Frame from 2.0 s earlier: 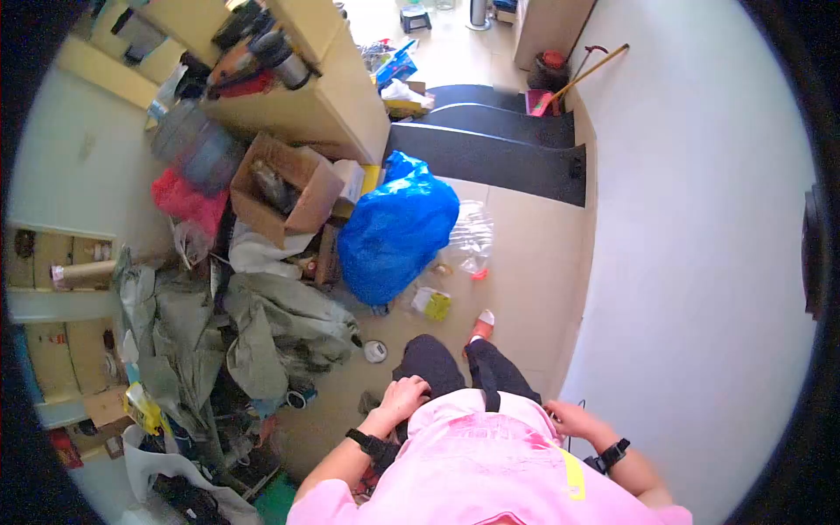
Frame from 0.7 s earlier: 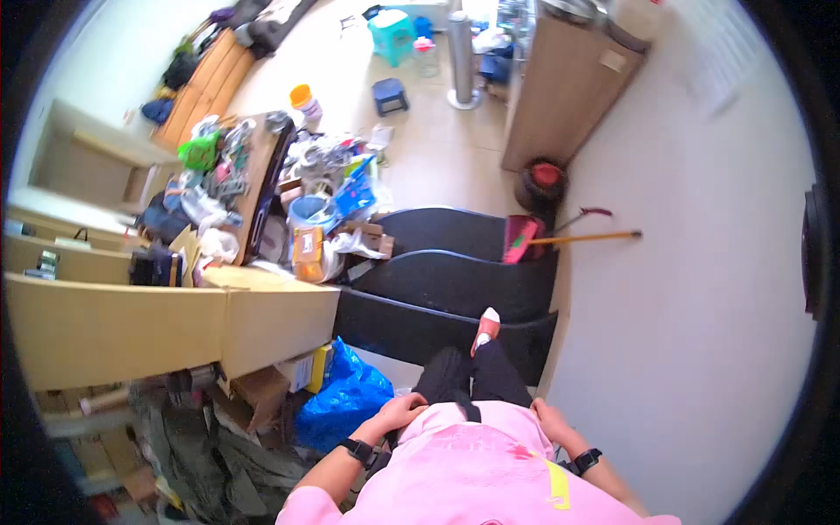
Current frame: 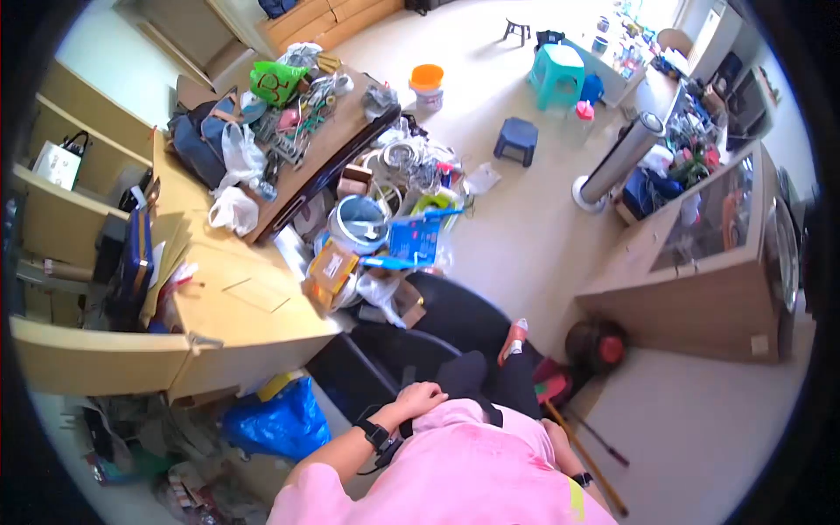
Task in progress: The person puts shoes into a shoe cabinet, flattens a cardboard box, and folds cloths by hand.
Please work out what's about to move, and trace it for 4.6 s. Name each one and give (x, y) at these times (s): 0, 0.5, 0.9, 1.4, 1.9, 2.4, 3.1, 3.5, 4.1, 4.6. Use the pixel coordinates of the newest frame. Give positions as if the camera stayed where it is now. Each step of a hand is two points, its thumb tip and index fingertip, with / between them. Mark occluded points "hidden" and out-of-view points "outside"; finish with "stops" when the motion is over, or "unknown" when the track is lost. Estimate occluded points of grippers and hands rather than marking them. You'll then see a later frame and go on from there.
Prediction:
left hand: (448, 390)/(440, 390) (504, 245)/(497, 252) (489, 182)/(484, 184) (391, 94)/(366, 114) (503, 153)/(501, 159) (489, 122)/(491, 126) (437, 135)/(432, 139) (463, 152)/(464, 158) (462, 175)/(455, 180) (485, 156)/(477, 161)
right hand: (536, 420)/(539, 426) (588, 269)/(589, 270) (563, 139)/(563, 140) (486, 42)/(481, 42) (488, 113)/(482, 111) (446, 98)/(445, 100) (429, 129)/(427, 129) (375, 100)/(365, 98) (446, 162)/(442, 164) (468, 150)/(464, 154)

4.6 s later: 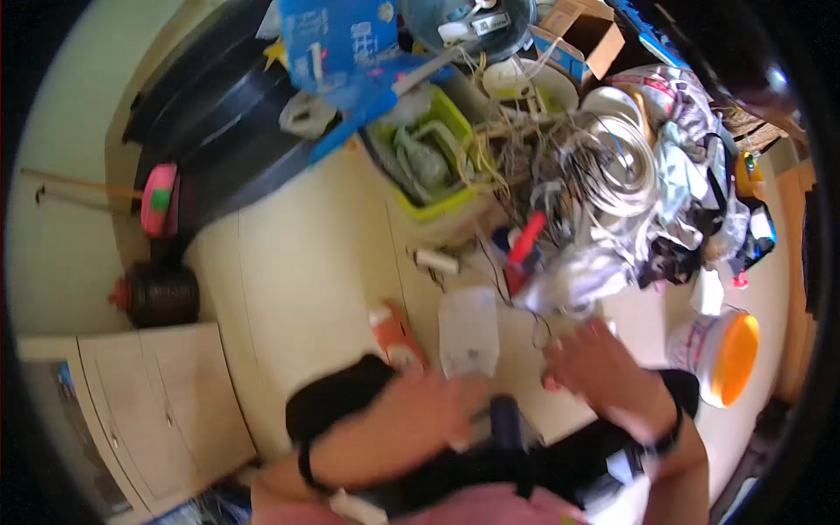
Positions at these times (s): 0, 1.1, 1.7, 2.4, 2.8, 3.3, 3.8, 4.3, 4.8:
small white plastic bag: (469, 332) (469, 332) (469, 332) (469, 332) (469, 332) (469, 332) (469, 332) (437, 358) (427, 345)
left hand: (468, 422)/(478, 379) (450, 399)/(447, 376) (454, 404)/(454, 377) (453, 405)/(448, 380) (456, 403)/(449, 380) (455, 409)/(452, 382) (452, 431)/(463, 391) (429, 420)/(438, 366) (399, 373)/(374, 349)
right hand: (553, 374)/(553, 351) (487, 517)/(466, 511) (492, 498)/(469, 491) (495, 492)/(469, 486) (572, 468)/(551, 466) (622, 345)/(622, 304) (561, 331)/(561, 313) (454, 362)/(448, 354) (533, 292)/(533, 278)

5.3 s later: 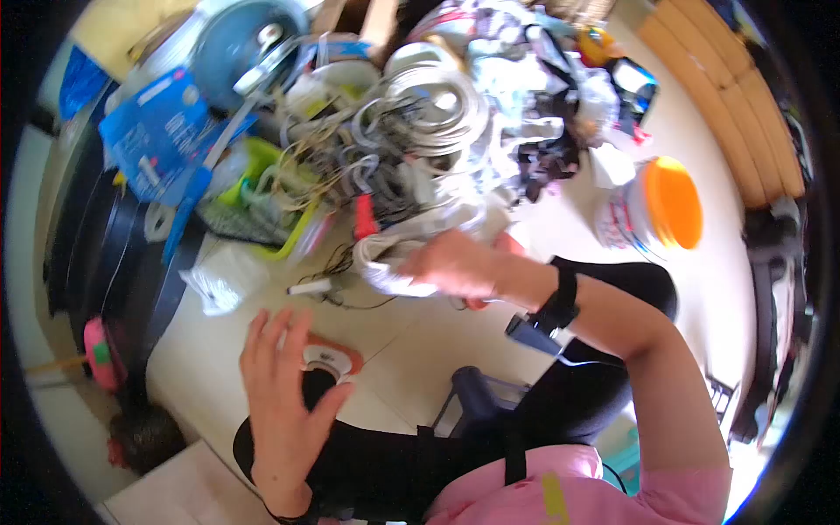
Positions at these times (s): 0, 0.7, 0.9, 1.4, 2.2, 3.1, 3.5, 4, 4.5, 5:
small white plastic bag: (226, 278) (267, 292) stops
grey and cream striped towel: (427, 243) (434, 413) (408, 389) (447, 343) (455, 345) (480, 457) (482, 449) (466, 438) (488, 440) (501, 444)
left hand: (333, 382)/(289, 314) (312, 419)/(370, 373) (322, 405)/(379, 360) (358, 391)/(356, 353) (295, 375)/(272, 336) (438, 524)/(446, 503) (529, 433)/(533, 381) (534, 433)/(541, 374) (539, 443)/(535, 384) (404, 381)/(376, 350)
right hand: (425, 282)/(416, 271) (566, 315)/(556, 306) (486, 354)/(467, 355) (548, 269)/(551, 214) (611, 302)/(611, 247) (601, 470)/(582, 448) (332, 363)/(361, 338) (329, 305)/(347, 285) (345, 232)/(368, 221) (354, 380)/(391, 316)

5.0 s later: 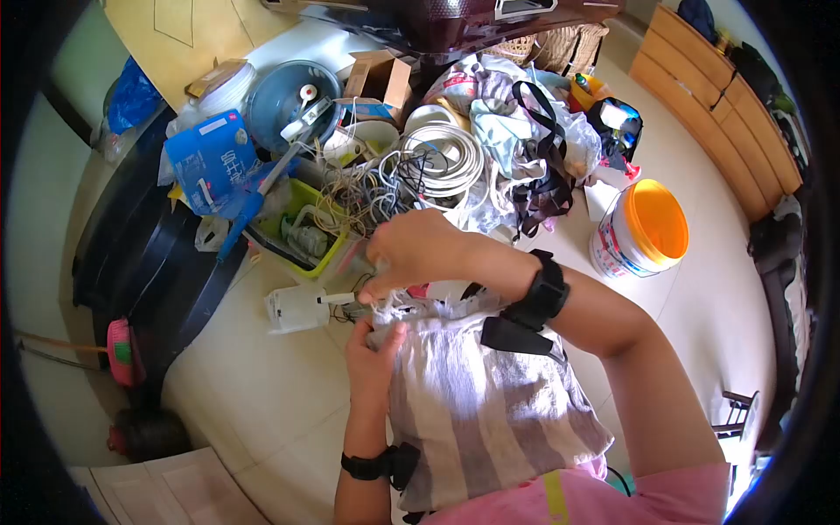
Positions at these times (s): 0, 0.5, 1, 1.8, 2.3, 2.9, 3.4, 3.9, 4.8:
grey and cream striped towel: (488, 400) (508, 404) (540, 389) (477, 387) (484, 396) (480, 405) (481, 403) (477, 408) (484, 396)
frayed strip of cloth: hidden hidden hidden (548, 238) (538, 241) (584, 274) (568, 235) (559, 242) (544, 254)
left hand: (405, 321)/(386, 309) (447, 284)/(462, 289) (495, 345)/(505, 355) (360, 329)/(333, 322) (543, 281)/(520, 291) (544, 309)/(531, 309) (528, 304)/(517, 305) (555, 285)/(535, 272) (547, 292)/(545, 288)
right hand: (369, 300)/(397, 268) (377, 210)/(400, 236) (476, 154)/(489, 170) (576, 136)/(586, 165) (563, 120)/(555, 136) (623, 118)/(618, 132) (575, 117)/(580, 125) (521, 286)/(524, 290) (550, 199)/(546, 209)

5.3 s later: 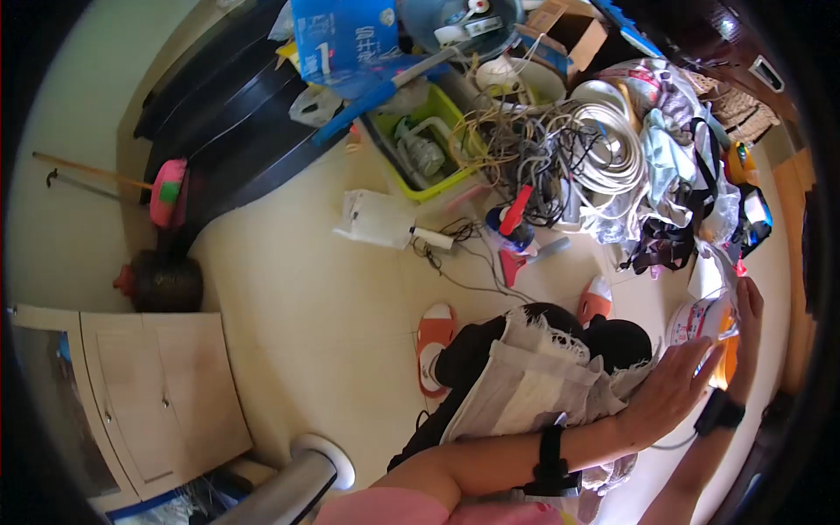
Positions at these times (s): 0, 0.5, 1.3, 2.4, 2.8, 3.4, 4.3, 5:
grey and cream striped towel: (551, 391) (551, 391) (533, 421) (687, 255) (547, 374) (570, 388) (462, 407) (604, 401)
frayed strip of cloth: (715, 328) (536, 220) (346, 243) stops
left hand: (698, 385)/(712, 337) (540, 302)/(553, 271) (493, 399)/(487, 368) unknown
right hand: (750, 283)/(742, 284) (692, 425)/(713, 392) (639, 465)/(655, 450) unknown

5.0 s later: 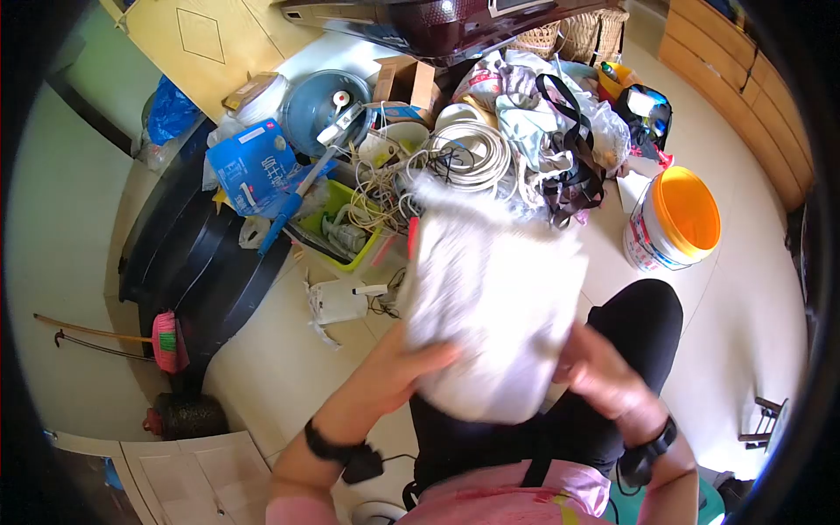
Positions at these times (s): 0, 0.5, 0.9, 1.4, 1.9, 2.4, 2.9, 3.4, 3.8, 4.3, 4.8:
grey and cream striped towel: (492, 308) (634, 235) (608, 288) (604, 272) stops
brown and blue cardboard milk box: (404, 92) (404, 92) (419, 94) (404, 93) (340, 159) (365, 301) (392, 333) (374, 351) (383, 357) (386, 366) (400, 372)
left hand: (461, 347)/(467, 303) (499, 182)/(488, 178) (425, 90)/(403, 82) (378, 90)/(374, 86) (281, 200)/(280, 200) (302, 369)/(315, 363) (344, 380)/(350, 382) (371, 345)/(325, 336) (376, 347)/(325, 330) (370, 354)/(330, 348) (382, 371)/(354, 357)
right hand: (575, 372)/(551, 307) (649, 249)/(651, 238) (627, 305)/(632, 298) (633, 300)/(634, 286) (630, 278)/(628, 263) (545, 212)/(526, 164) (393, 310)/(401, 254) (379, 334)/(367, 293) (382, 342)/(366, 307) (368, 348)/(354, 319) (388, 353)/(371, 329)

